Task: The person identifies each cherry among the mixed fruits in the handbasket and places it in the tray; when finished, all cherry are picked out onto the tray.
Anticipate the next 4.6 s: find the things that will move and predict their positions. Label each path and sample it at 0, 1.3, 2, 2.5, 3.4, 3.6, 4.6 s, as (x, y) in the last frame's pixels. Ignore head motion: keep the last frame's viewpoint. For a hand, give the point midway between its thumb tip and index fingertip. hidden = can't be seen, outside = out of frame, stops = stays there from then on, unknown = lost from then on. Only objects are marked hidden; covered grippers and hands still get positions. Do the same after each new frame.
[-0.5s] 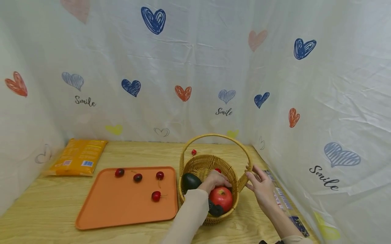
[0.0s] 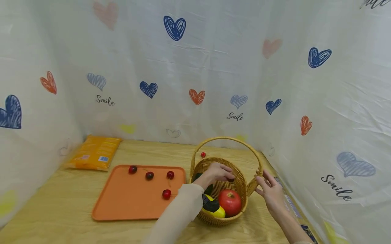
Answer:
dark red cherry: (231, 179) (196, 191) (150, 190) (148, 196) (145, 198) stops
left hand: (233, 176) (195, 188) (149, 186) (149, 194) (172, 185) (199, 189) (229, 172)

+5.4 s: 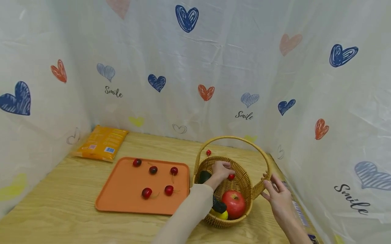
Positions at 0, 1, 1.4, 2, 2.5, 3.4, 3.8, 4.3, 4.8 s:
dark red cherry: (231, 176) hidden hidden (238, 177) (235, 195) (202, 197) (202, 197) (202, 196) (179, 179)
left hand: (232, 170) (237, 181) (238, 181) (240, 178) (235, 194) (193, 182) (195, 184) (205, 198) (179, 179)

